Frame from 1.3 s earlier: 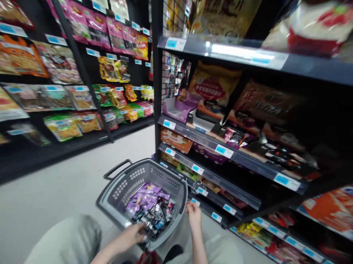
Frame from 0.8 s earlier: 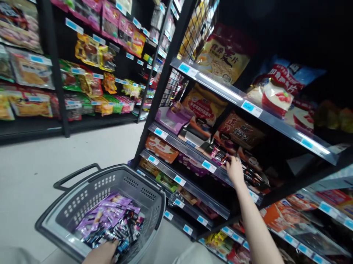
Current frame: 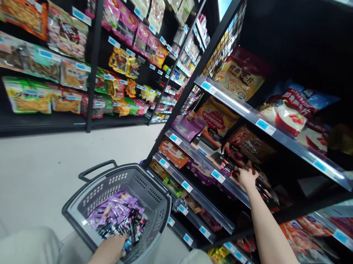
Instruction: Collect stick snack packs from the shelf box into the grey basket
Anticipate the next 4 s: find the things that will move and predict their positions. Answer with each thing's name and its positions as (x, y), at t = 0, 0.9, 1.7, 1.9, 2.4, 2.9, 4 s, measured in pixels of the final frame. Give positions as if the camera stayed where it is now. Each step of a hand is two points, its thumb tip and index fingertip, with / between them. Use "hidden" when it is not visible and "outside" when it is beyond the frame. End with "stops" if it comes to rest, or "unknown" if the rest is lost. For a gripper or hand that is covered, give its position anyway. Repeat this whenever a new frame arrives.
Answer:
black and pink stick snack packs: (234, 172) hidden (154, 241) (154, 240) (157, 240) (158, 244) (158, 223)
left hand: (118, 252)/(125, 240) (144, 228)/(148, 235) (154, 256)/(158, 241) outside/(155, 252) outside/(152, 263) outside (146, 227)/(145, 228)

